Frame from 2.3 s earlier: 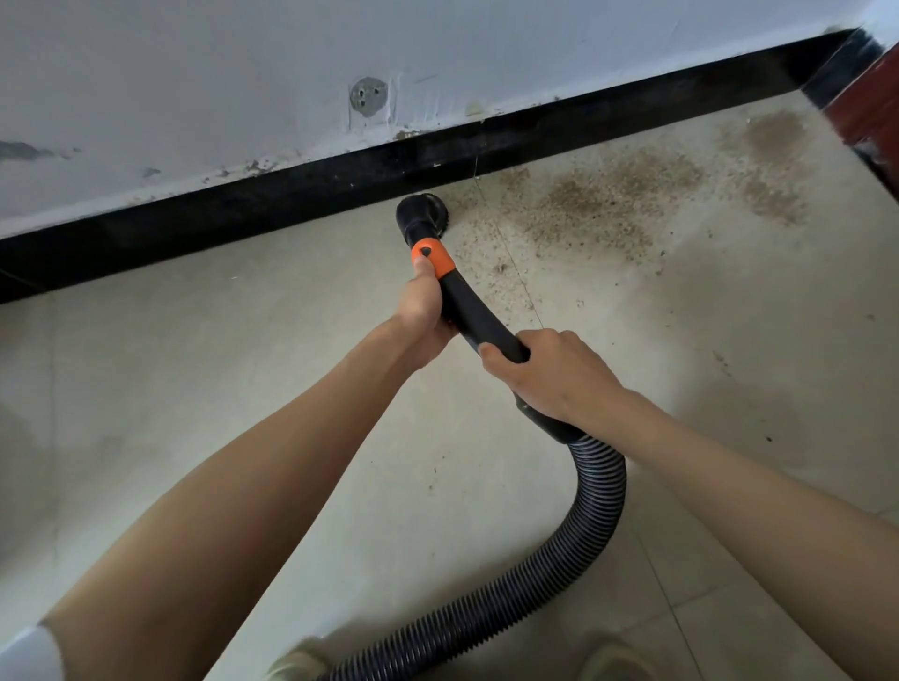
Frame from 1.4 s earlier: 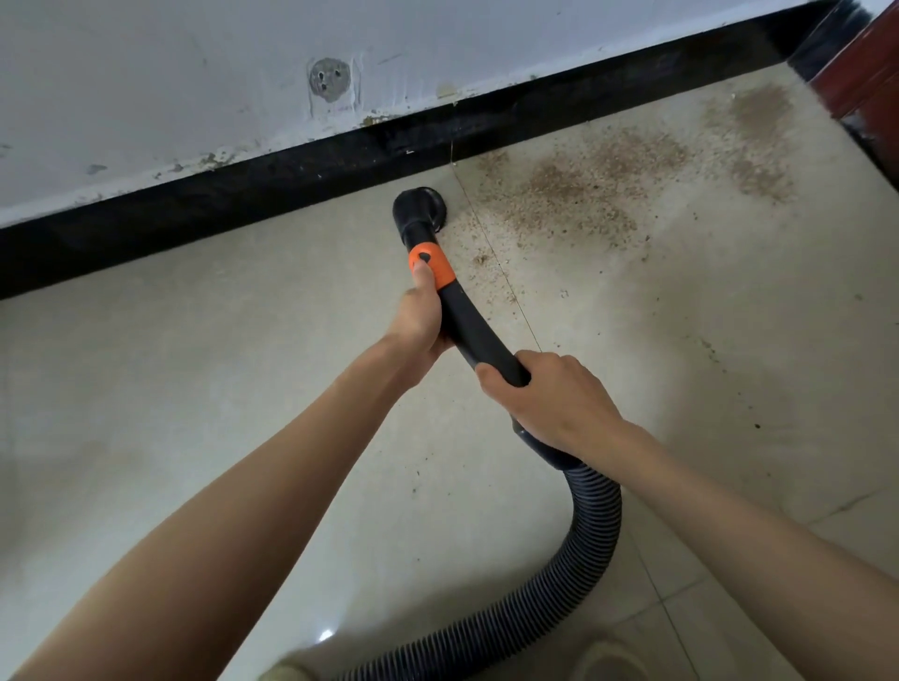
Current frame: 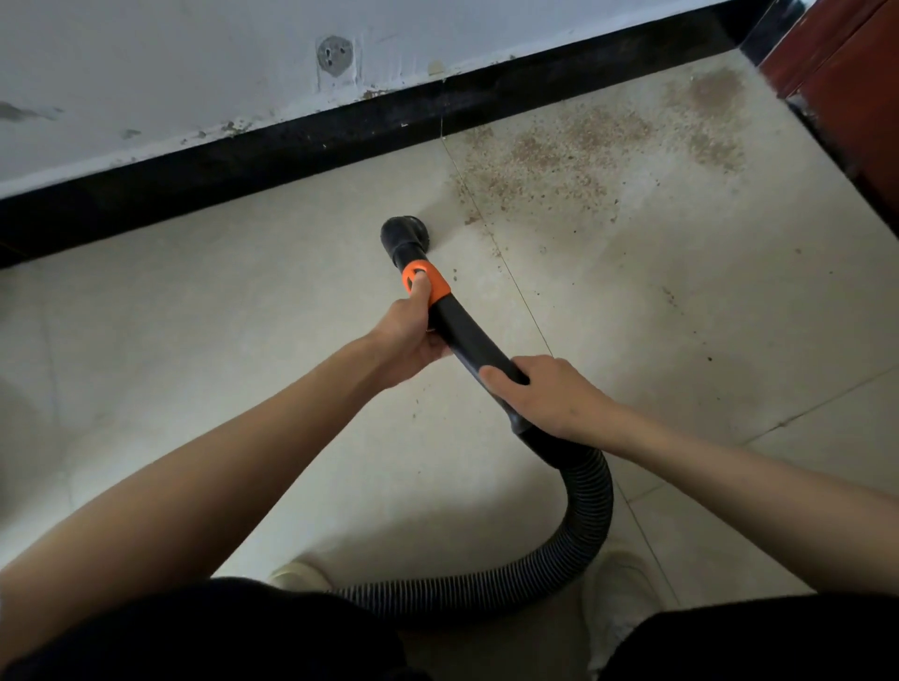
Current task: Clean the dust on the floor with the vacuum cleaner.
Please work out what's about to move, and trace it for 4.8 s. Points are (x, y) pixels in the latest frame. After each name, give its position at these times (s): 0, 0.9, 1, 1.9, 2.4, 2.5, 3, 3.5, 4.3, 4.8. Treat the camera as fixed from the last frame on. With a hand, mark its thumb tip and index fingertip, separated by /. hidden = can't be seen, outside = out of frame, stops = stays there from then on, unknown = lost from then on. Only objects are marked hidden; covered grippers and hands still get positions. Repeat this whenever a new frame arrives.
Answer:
black vacuum hose with orange collar and brush nozzle: (469, 341) (523, 383) (537, 382) (491, 479) (577, 520) (556, 526) (611, 482) (587, 409) (539, 242) (526, 212)
left hand: (431, 273)/(454, 310) (489, 313)/(506, 346) (503, 319)/(517, 352) (440, 429)/(468, 448) (528, 460)/(555, 486) (505, 465)/(534, 487) (569, 418)/(601, 452) (564, 357)/(586, 388) (516, 185)/(516, 219) (499, 154)/(504, 193)
right hand: (478, 367)/(512, 400) (536, 407)/(546, 421) (545, 405)/(563, 426) (502, 495)/(528, 515) (592, 545)/(618, 576) (571, 547)/(604, 575) (619, 502)/(648, 540) (585, 425)/(600, 460) (529, 241)/(555, 282) (518, 212)/(535, 257)

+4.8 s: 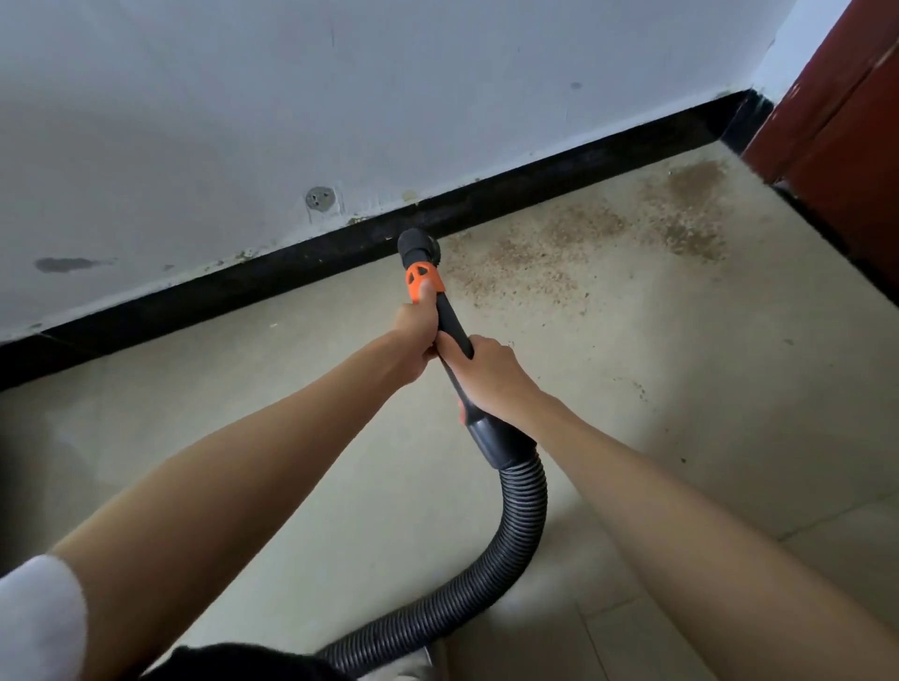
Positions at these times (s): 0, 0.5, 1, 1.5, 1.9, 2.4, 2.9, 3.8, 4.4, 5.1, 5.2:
black vacuum hose with orange collar and brush nozzle: (452, 329) (439, 349) (443, 318) (458, 392) (493, 404) (481, 349) (476, 303) (519, 357) (547, 417) (560, 495) (565, 500)
left hand: (430, 279)/(442, 308) (419, 309)/(437, 334) (418, 270)/(439, 299) (431, 341)/(455, 367) (467, 349)/(494, 377) (459, 300)/(478, 328) (454, 257)/(468, 284) (497, 305)/(514, 335) (524, 359)/(540, 386) (535, 427)/(551, 455) (541, 431)/(558, 462)
right hand: (436, 334)/(456, 372) (422, 357)/(443, 388) (425, 326)/(447, 350) (448, 406)/(480, 433) (483, 418)/(510, 449) (468, 356)/(496, 387) (464, 307)/(485, 334) (511, 368)/(535, 398) (543, 431)/(563, 460) (552, 517)/(571, 540) (556, 522)/(570, 543)

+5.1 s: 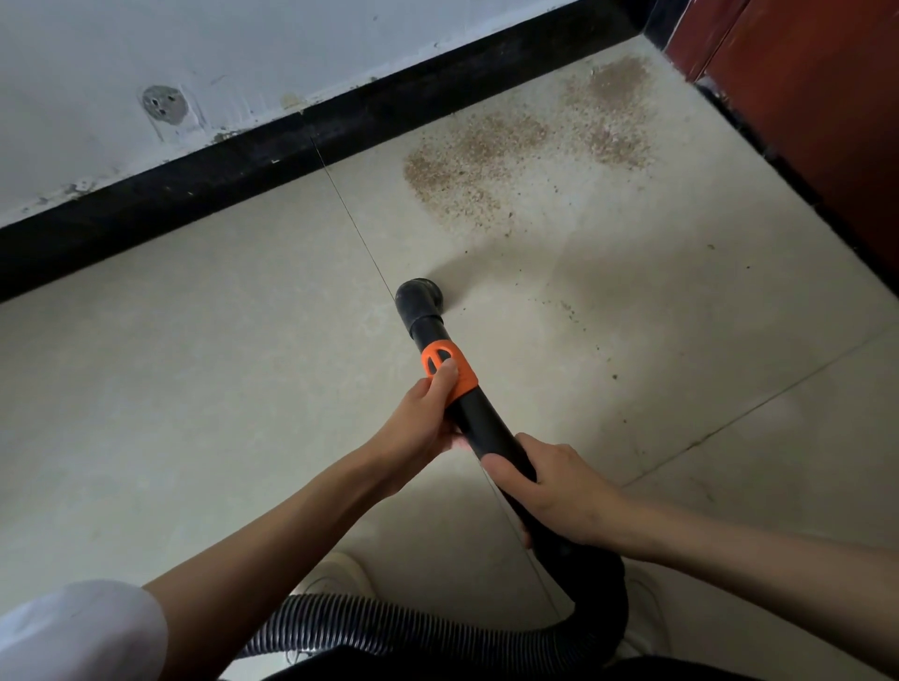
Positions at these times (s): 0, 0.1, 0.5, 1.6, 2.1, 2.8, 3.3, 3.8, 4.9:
black vacuum hose with orange collar and brush nozzle: (486, 428) (491, 432) (525, 432) (466, 340) (515, 463) (545, 418) (631, 496) (655, 591) (433, 234)
left hand: (454, 359)/(476, 388) (460, 362)/(483, 394) (505, 358)/(521, 396) (437, 277)/(459, 314) (487, 385)/(501, 412) (528, 344)/(537, 375) (637, 415)/(632, 441) (664, 502)/(656, 527) (416, 178)/(429, 210)
right hand: (476, 453)/(500, 473) (481, 457)/(500, 477) (514, 454)/(529, 475) (461, 350)/(487, 385) (511, 485)/(527, 520) (539, 430)/(549, 465) (618, 514)/(619, 548) (634, 609)/(628, 639) (416, 242)/(437, 276)

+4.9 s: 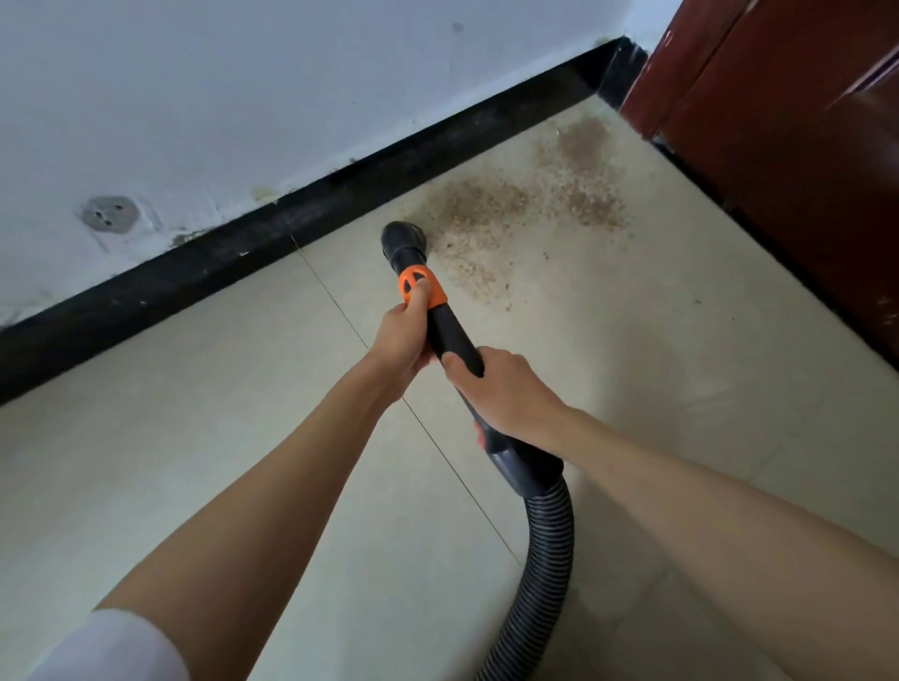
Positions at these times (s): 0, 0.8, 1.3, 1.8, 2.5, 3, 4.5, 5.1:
black vacuum hose with orange collar and brush nozzle: (455, 340) (430, 324) (472, 291) (503, 313) (570, 382) (623, 437) (499, 285) (520, 266)
left hand: (428, 279)/(442, 308) (382, 270)/(407, 297) (434, 245)/(457, 277) (473, 261)/(492, 294) (541, 325)/(548, 360) (597, 376)/(596, 400) (468, 231)/(476, 263) (493, 211)/(499, 239)
right hand: (442, 356)/(468, 388) (426, 342)/(456, 360) (471, 303)/(496, 322) (502, 326)/(516, 351) (572, 401)/(584, 425) (624, 458)/(633, 479) (496, 295)/(516, 319) (514, 273)/(525, 303)

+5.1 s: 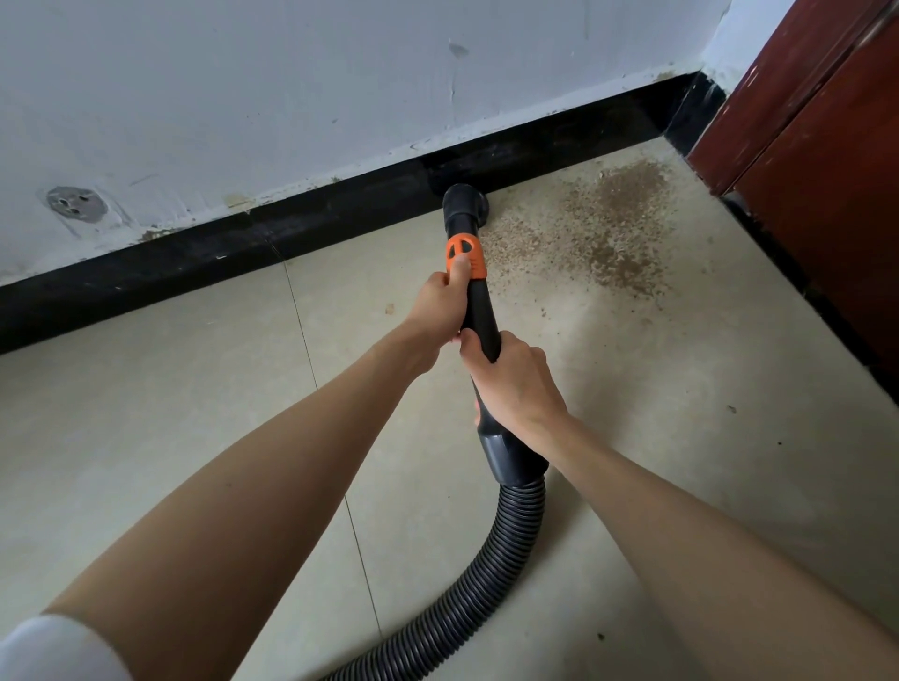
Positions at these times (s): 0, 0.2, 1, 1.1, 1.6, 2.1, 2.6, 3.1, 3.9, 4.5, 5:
black vacuum hose with orange collar and brush nozzle: (482, 320) (478, 333) (494, 378) (497, 387) (539, 445) (561, 523) (525, 585) (479, 548) (634, 568) (569, 434) (514, 344)
left hand: (460, 253)/(472, 285) (457, 266)/(467, 296) (479, 305)/(486, 341) (482, 316)/(489, 350) (527, 361)/(528, 401) (563, 432)/(559, 478) (510, 487)/(517, 515) (456, 460)/(465, 483) (640, 478)/(633, 520) (569, 354)/(566, 395) (496, 276)/(505, 316)
right hand: (463, 328)/(480, 364) (461, 342)/(478, 378) (480, 393)/(498, 428) (482, 402)/(501, 439) (522, 464)/(531, 491) (544, 544)/(545, 573) (503, 616)/(520, 658) (462, 580)/(491, 629) (621, 590)/(620, 637) (557, 459)/(554, 492) (492, 358)/(507, 392)

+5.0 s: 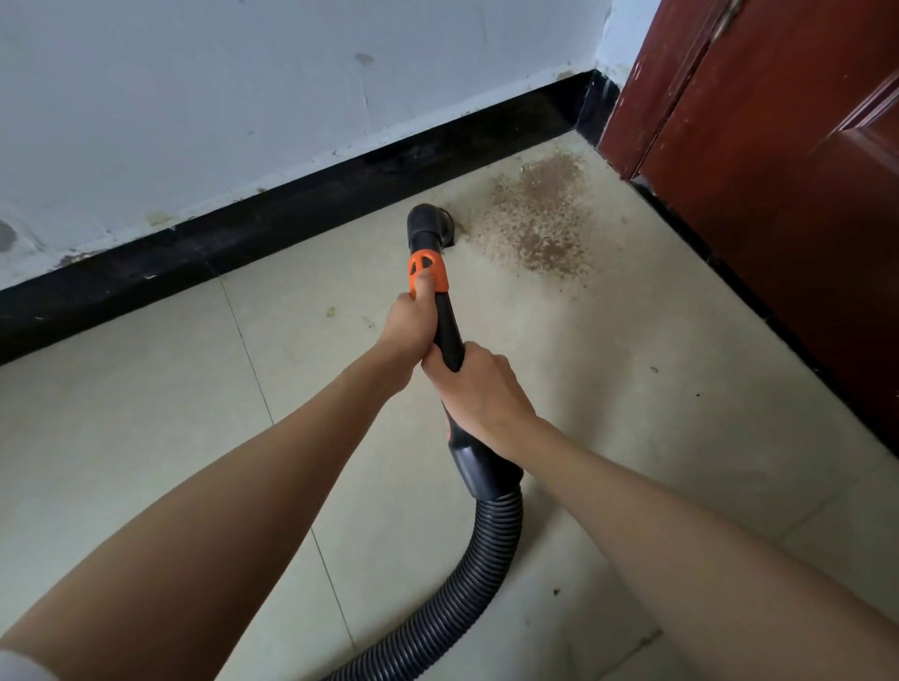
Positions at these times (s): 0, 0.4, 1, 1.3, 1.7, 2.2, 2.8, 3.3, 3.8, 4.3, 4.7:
black vacuum hose with orange collar and brush nozzle: (447, 330) (432, 301) (433, 316) (445, 322) (445, 363) (493, 410) (558, 446) (457, 370) (448, 318) (493, 284) (478, 295)
left hand: (423, 267)/(439, 305) (413, 234)/(431, 275) (421, 219)/(434, 258) (433, 224)/(448, 264) (427, 260)/(445, 304) (476, 293)/(497, 342) (554, 326)/(572, 374) (424, 276)/(447, 315) (415, 237)/(435, 269) (470, 199)/(487, 238) (449, 213)/(469, 249)
right hand: (424, 343)/(445, 376) (418, 309)/(443, 340) (424, 345)/(441, 367) (437, 350)/(455, 376) (441, 399)/(467, 425) (488, 448)/(510, 480) (546, 486)/(561, 514) (456, 407)/(486, 428) (452, 347)/(486, 370) (489, 309)/(519, 334) (477, 325)/(505, 349)

